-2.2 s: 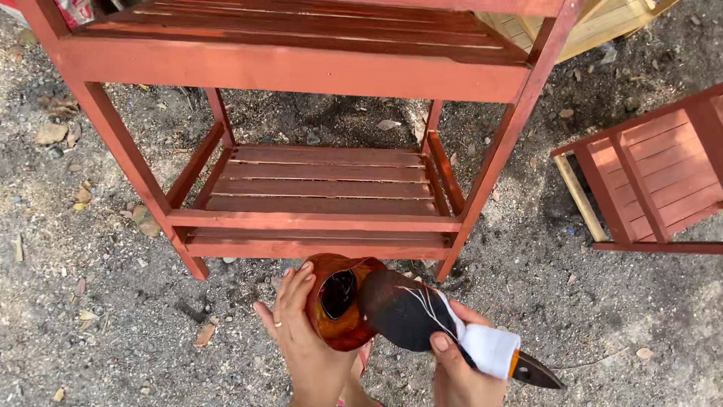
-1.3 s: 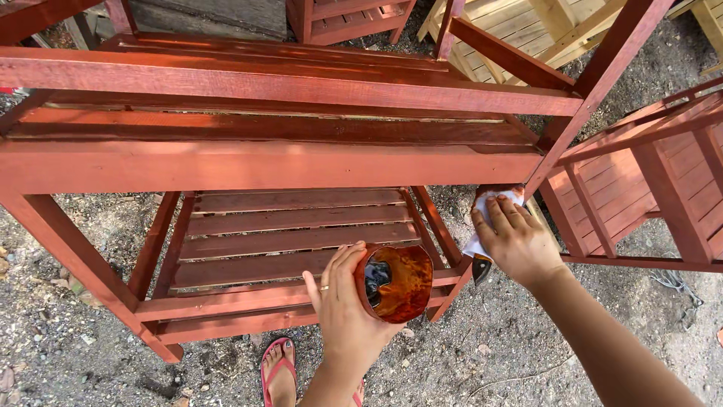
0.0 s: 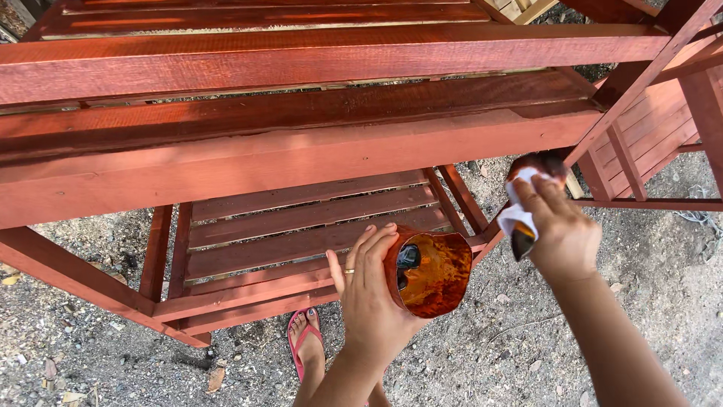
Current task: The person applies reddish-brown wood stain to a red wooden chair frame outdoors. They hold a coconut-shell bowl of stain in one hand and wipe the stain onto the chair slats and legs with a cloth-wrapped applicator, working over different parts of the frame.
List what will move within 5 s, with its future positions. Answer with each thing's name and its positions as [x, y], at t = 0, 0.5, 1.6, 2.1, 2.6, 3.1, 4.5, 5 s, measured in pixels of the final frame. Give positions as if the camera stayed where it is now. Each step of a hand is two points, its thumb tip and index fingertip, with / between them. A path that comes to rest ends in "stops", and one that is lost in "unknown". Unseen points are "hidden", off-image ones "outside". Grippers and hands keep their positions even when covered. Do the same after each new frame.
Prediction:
cut plastic bottle cup of stain: [428, 272] [421, 273] [438, 278] [450, 285] [486, 277] [455, 280] [524, 212] [562, 179]
cloth-wrapped applicator brush: [528, 203] [531, 218] [524, 245] [498, 229] [615, 215] [580, 218] [541, 126] [555, 96]
left hand: [447, 303]/[393, 237] [442, 302]/[386, 240] [460, 310]/[403, 245] [469, 320]/[414, 245] [514, 322]/[449, 225] [484, 317]/[414, 229] [563, 271]/[475, 145] [597, 242]/[507, 112]
right hand: [511, 214]/[521, 189] [506, 217]/[517, 204] [519, 248]/[514, 224] [497, 232]/[484, 214] [586, 210]/[609, 184] [582, 198]/[607, 203] [540, 133]/[533, 103] [544, 133]/[531, 101]

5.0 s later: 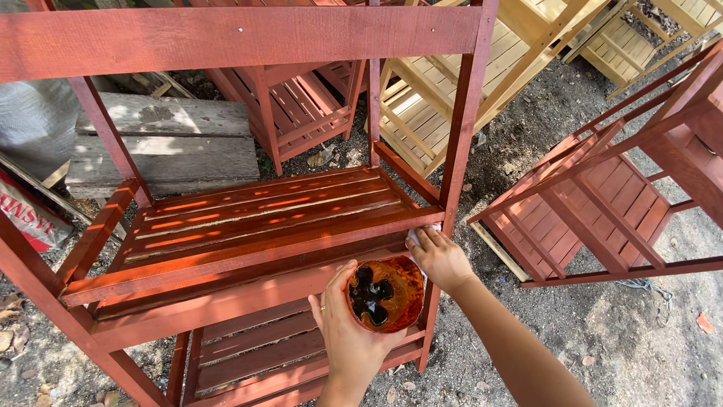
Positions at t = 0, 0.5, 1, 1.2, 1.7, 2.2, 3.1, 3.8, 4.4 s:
cut plastic bottle cup of stain: [384, 294] [374, 284] [378, 264] [380, 262] [387, 266] [374, 271] [380, 223] [395, 197] [381, 185]
cloth-wrapped applicator brush: [420, 236] [409, 245] [427, 249] [425, 254] [440, 251] [461, 275] [438, 101] [445, 146] [454, 99]
left hand: [410, 321]/[353, 270] [403, 310]/[344, 260] [406, 295]/[348, 241] [407, 291]/[351, 238] [413, 298]/[354, 245] [400, 295]/[339, 253] [411, 247]/[340, 202] [421, 230]/[354, 171] [400, 223]/[341, 158]
right hand: [420, 256]/[408, 240] [419, 249]/[413, 229] [429, 256]/[428, 231] [425, 264]/[423, 241] [446, 261]/[448, 250] [459, 279]/[454, 255] [441, 112]/[423, 94] [452, 143]/[439, 120] [451, 130]/[444, 97]

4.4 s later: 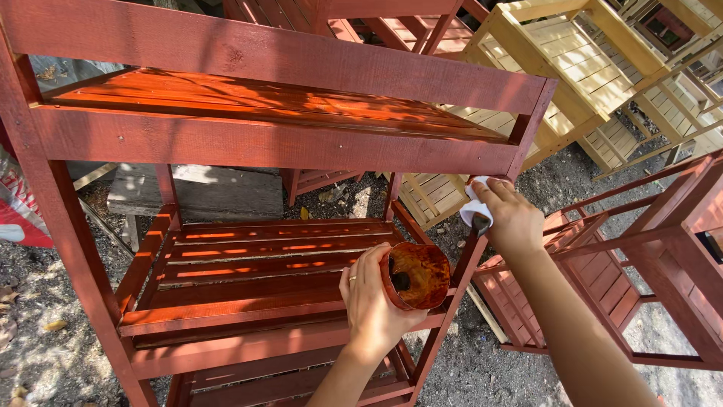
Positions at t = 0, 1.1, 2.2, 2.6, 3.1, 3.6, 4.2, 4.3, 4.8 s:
cut plastic bottle cup of stain: [415, 276] [404, 279] [410, 265] [417, 265] [405, 268] [385, 287] [402, 323] [409, 330] [431, 351]
cloth-wrapped applicator brush: [478, 205] [463, 275] [471, 264] [458, 269] [476, 225] [483, 277] [466, 349] [451, 350] [446, 345]
left hand: [426, 310]/[386, 248] [410, 314]/[375, 249] [421, 298]/[381, 239] [429, 297]/[387, 237] [420, 300]/[377, 242] [398, 318]/[356, 260] [406, 355]/[381, 290] [413, 361]/[389, 296] [436, 380]/[418, 320]
right hand: [471, 227]/[469, 202] [455, 280]/[469, 267] [448, 270]/[455, 260] [455, 278]/[450, 258] [476, 226]/[461, 209] [463, 277]/[470, 275] [438, 353]/[449, 322] [422, 355]/[431, 324] [427, 354]/[427, 337]

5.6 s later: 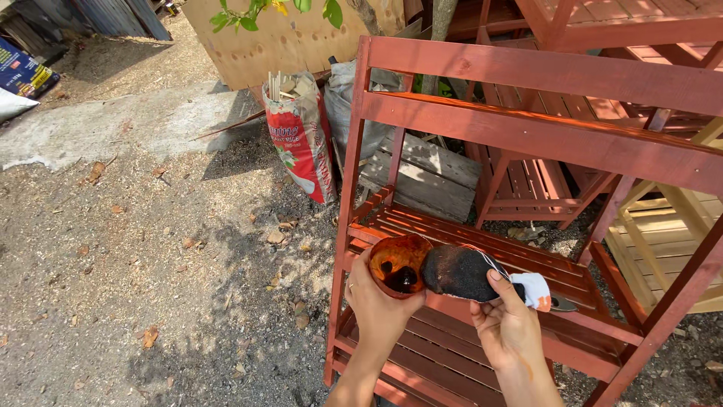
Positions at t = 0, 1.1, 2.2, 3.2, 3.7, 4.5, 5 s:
cut plastic bottle cup of stain: [400, 266] [315, 212] [312, 215] [297, 210] [291, 201] [288, 197] [272, 241]
cloth-wrapped applicator brush: [495, 284] [393, 179] [400, 210] [375, 200] [350, 212] [359, 88] [333, 256]
left hand: [423, 288]/[374, 249] [336, 228]/[305, 203] [333, 229]/[304, 207] [320, 222]/[290, 202] [314, 212]/[281, 193] [312, 207]/[275, 185] [294, 249]/[258, 232]
right hand: [494, 274]/[496, 274] [399, 159]/[397, 163] [387, 204]/[403, 202] [358, 198]/[366, 181] [349, 225]/[341, 198] [366, 113]/[346, 80] [331, 264]/[321, 243]

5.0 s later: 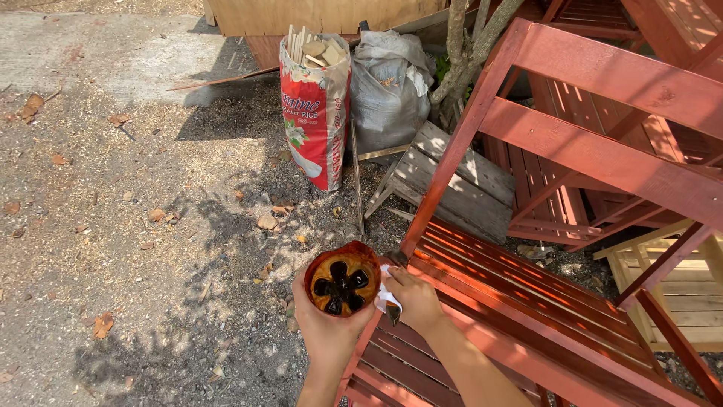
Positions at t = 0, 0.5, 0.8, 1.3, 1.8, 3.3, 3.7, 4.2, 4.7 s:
cut plastic bottle cup of stain: [342, 280] [335, 350] [336, 340] [322, 347] [318, 356] [305, 369] [300, 381] stops
cloth-wrapped applicator brush: [389, 288] [440, 254] [401, 303] [404, 310] [399, 345] [358, 392] [407, 357] [361, 393] [402, 353]
left hand: [374, 297]/[321, 264] [365, 363]/[311, 330] [361, 359]/[311, 321] [344, 370]/[302, 319] [333, 382]/[301, 328] [327, 392]/[290, 345] [321, 402]/[285, 359] stops
right hand: [385, 297]/[375, 270] [428, 258]/[427, 241] [407, 313]/[394, 285] [407, 320]/[396, 292] [391, 341]/[392, 326] [355, 392]/[351, 369] [397, 355]/[397, 343] [357, 393]/[354, 370] [388, 345]/[391, 331]

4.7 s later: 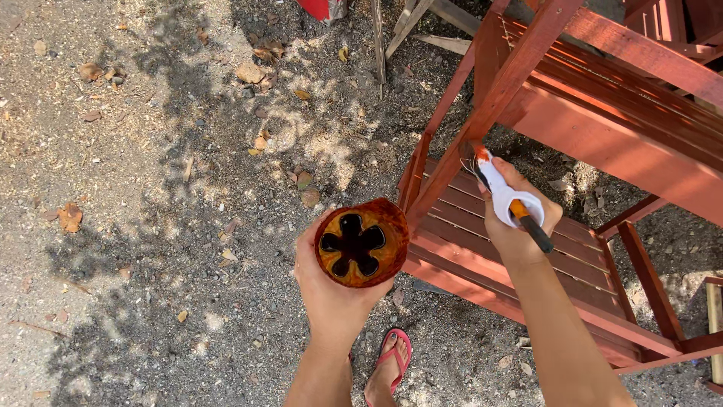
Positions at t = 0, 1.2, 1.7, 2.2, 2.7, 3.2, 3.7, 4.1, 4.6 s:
cut plastic bottle cup of stain: [360, 243] [353, 255] [322, 267] [287, 269] [299, 279] [353, 292] [348, 272] [336, 286] [343, 289]
cloth-wrapped applicator brush: [503, 194] [414, 252] [496, 321] [352, 313] [313, 320] [423, 363] [431, 301] [422, 283] [417, 267]
left hand: [398, 267]/[330, 216] [383, 279]/[317, 230] [340, 291]/[294, 237] [306, 296]/[257, 235] [295, 294]/[280, 260] [360, 316]/[330, 261] [367, 293]/[328, 250] [356, 309]/[314, 264] [366, 312]/[318, 268]
right hand: [474, 187]/[484, 165] [399, 248]/[404, 227] [470, 309]/[499, 287] [317, 305]/[341, 275] [299, 315]/[308, 281] [397, 353]/[418, 325] [416, 298]/[424, 277] [410, 284]/[411, 264] [411, 268]/[411, 249]

